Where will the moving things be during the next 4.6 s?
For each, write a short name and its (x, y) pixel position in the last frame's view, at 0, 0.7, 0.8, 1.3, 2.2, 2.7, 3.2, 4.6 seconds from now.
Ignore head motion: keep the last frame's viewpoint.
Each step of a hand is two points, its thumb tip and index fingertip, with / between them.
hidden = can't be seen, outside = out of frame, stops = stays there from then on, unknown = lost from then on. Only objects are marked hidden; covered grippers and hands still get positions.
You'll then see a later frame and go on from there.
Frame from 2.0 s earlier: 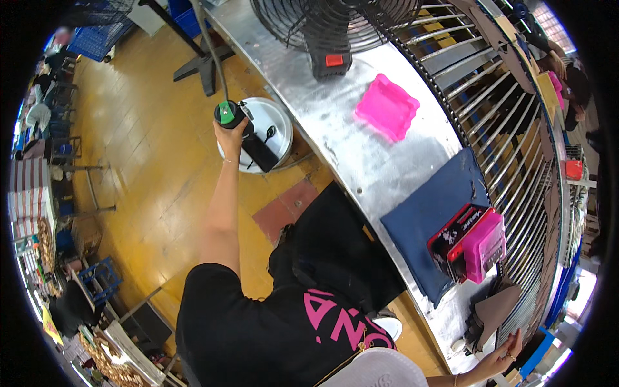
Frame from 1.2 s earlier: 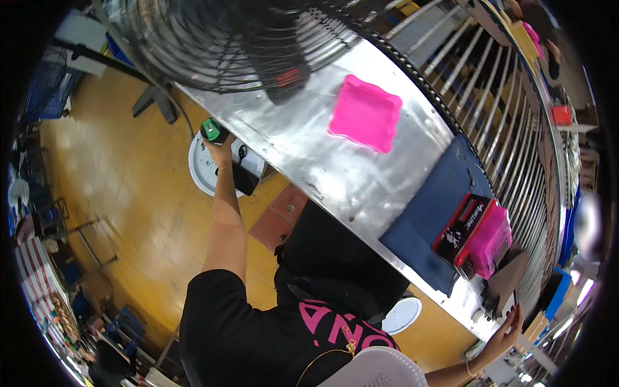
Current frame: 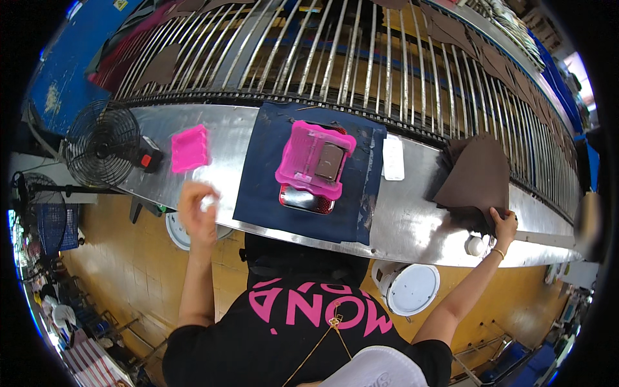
brown leather piece: (478, 176) (500, 178) (514, 161) (366, 31) (340, 135) (458, 150) (301, 43) (269, 54)
brown leather piece: hidden hidden hidden hidden (477, 170) (477, 170) (477, 170) (495, 133)
left hand: (219, 205)/(210, 186) (300, 198)/(300, 117) (300, 201)/(292, 114) (246, 93)/(245, 71) (247, 134)/(246, 133) (352, 150)/(355, 139) (201, 140)/(199, 125) (288, 117)/(288, 104)
right hand: (493, 210)/(507, 212) (528, 225)/(531, 221) (539, 224)/(543, 219) (438, 135)/(450, 135) (390, 178)/(385, 168) (494, 210)/(495, 200) (345, 72)/(347, 66) (536, 176)/(536, 169)

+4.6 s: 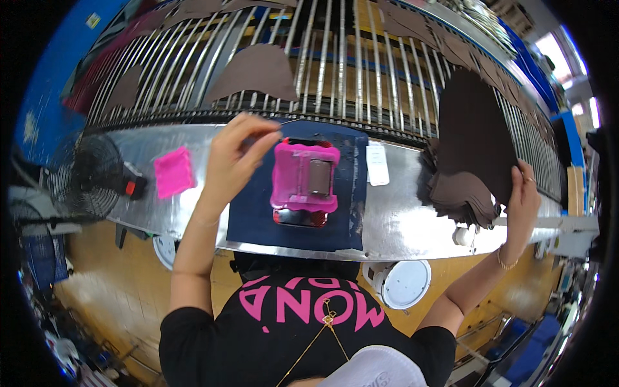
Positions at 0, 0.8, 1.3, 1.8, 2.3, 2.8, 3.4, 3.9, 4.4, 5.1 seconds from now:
brown leather piece: (476, 134) (288, 100) (390, 176) (417, 78) (350, 80) (327, 79) stops
brown leather piece: hidden (461, 170) (461, 170) (461, 170) (461, 170) (465, 169) (483, 130) (234, 103) (266, 116) (462, 170)
left hand: (275, 138)/(273, 124) (166, 150)/(168, 141) (283, 162)/(284, 158) (270, 98)/(274, 88) (173, 150)/(175, 140) (204, 138)/(205, 120) (255, 133)/(260, 116) (174, 118)/(184, 110) (185, 161)/(184, 156) (361, 180)/(368, 159)
right hand: (517, 169)/(517, 161) (328, 171)/(328, 165) (408, 204)/(409, 196) (453, 134)/(453, 125) (380, 97)/(386, 94) (482, 184)/(490, 189) (527, 162)/(528, 158) (369, 138)/(385, 140) (344, 171)/(345, 166) (497, 220)/(498, 212)

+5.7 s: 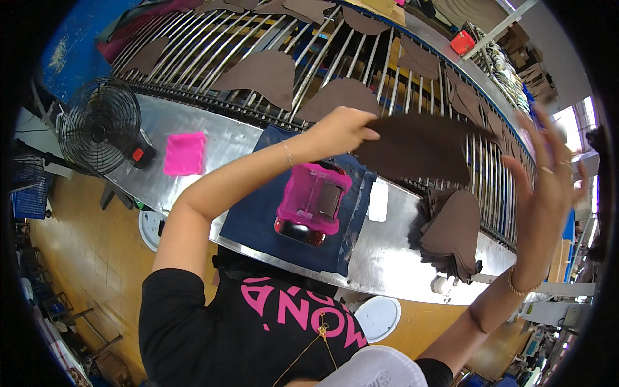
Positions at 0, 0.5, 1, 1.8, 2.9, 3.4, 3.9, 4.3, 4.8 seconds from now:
brown leather piece: (421, 147) (312, 71) (311, 87) (281, 76) stops
brown leather piece: (455, 227) (455, 227) (455, 227) (474, 209) (341, 183) (449, 209) (431, 134) (402, 99) (375, 110)
left hand: (371, 136)/(374, 123) (293, 86)/(290, 84) (283, 93)/(269, 93) (319, 131)/(317, 131) (258, 161)/(258, 158) (361, 194)/(369, 179) (404, 115)/(414, 92) (379, 95)/(378, 97) (356, 107)/(354, 109)
right hand: (523, 160)/(525, 131) (492, 226)/(500, 217) (481, 246)/(486, 243) (498, 242)/(500, 236) (373, 225)/(371, 216) (458, 246)/(457, 241) (482, 140)/(473, 124) (500, 144)/(507, 121) (469, 245)/(476, 236)

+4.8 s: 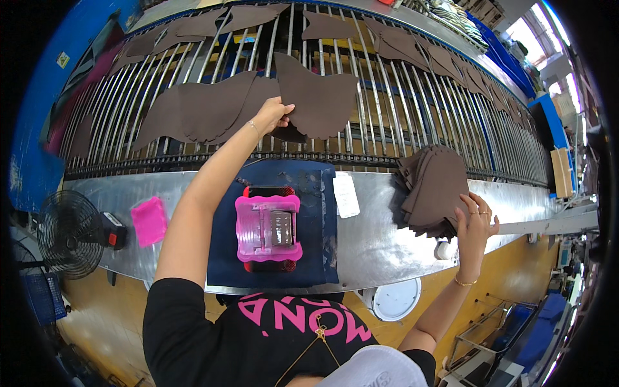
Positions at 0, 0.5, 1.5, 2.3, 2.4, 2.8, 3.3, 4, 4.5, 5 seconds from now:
brown leather piece: (317, 99) (304, 109) hidden (279, 119) stops
brown leather piece: (439, 186) (441, 188) (397, 115) (290, 192) (309, 212) (409, 198) (345, 105) (335, 118) stops
left hand: (294, 105)/(294, 107) (283, 106)/(266, 97) (270, 165)/(264, 126) (190, 214)/(190, 207) (216, 216)/(216, 208) (315, 206)/(312, 194) (195, 167)/(193, 154) (196, 171)/(197, 156) (208, 184)/(206, 165) (223, 184)/(222, 162)
right hand: (459, 209)/(464, 197) (459, 209)/(468, 205) (453, 191)/(451, 168) (338, 225)/(334, 221) (354, 230)/(353, 226) (442, 213)/(444, 202) (391, 125)/(393, 119) (463, 189)/(471, 190) (456, 200)/(468, 205) (480, 195)/(487, 188)

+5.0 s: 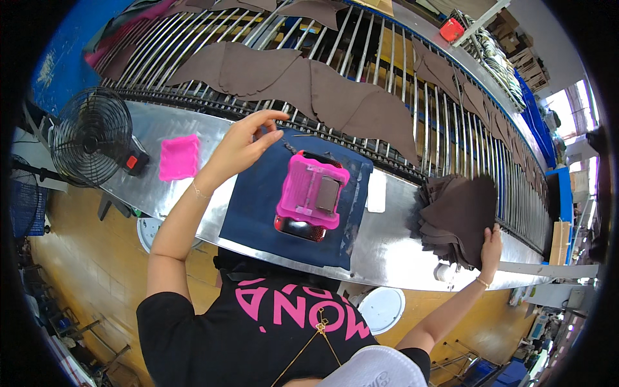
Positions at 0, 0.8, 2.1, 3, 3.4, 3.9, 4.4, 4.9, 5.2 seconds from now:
brown leather piece: (469, 213) (331, 95) (455, 175) (421, 127) (409, 130) stops
brown leather piece: hidden (455, 226) (455, 226) (455, 226) (455, 226) (459, 209) (494, 185) (337, 86) (277, 150)
left hand: (283, 138)/(287, 118) (192, 106)/(195, 98) (469, 124)/(474, 116) (358, 77)/(382, 50) (290, 97)/(301, 59) (265, 124)/(268, 84) (303, 148)/(312, 104) (214, 111)/(216, 104) (196, 145)/(197, 139)
right hand: (488, 229)/(495, 225) (343, 181)/(350, 174) (484, 222)/(489, 211) (428, 155)/(428, 153) (434, 159)/(448, 157) (467, 231)/(474, 238) (507, 220)/(507, 215) (357, 180)/(362, 166) (347, 192)/(338, 182)

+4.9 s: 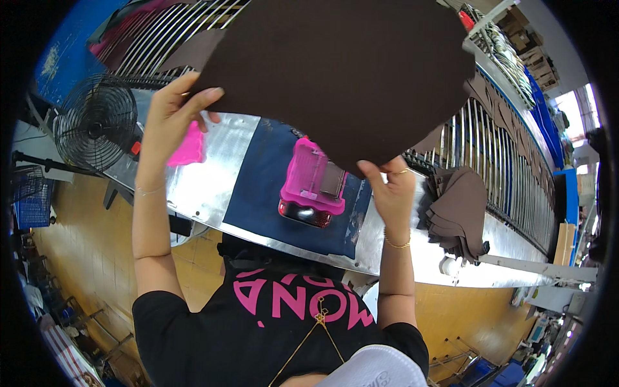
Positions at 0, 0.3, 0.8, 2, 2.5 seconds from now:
brown leather piece: (343, 68) (282, 133) (407, 206) (328, 28) (325, 28)
left hand: (218, 93)/(221, 87) (200, 128)/(202, 123) (319, 171)/(320, 165) (207, 165)/(197, 151) (225, 146)/(217, 130)
right hand: (363, 165)/(369, 151) (353, 178)/(344, 167) (423, 231)/(423, 228) (350, 44)/(351, 42) (393, 62)/(398, 57)

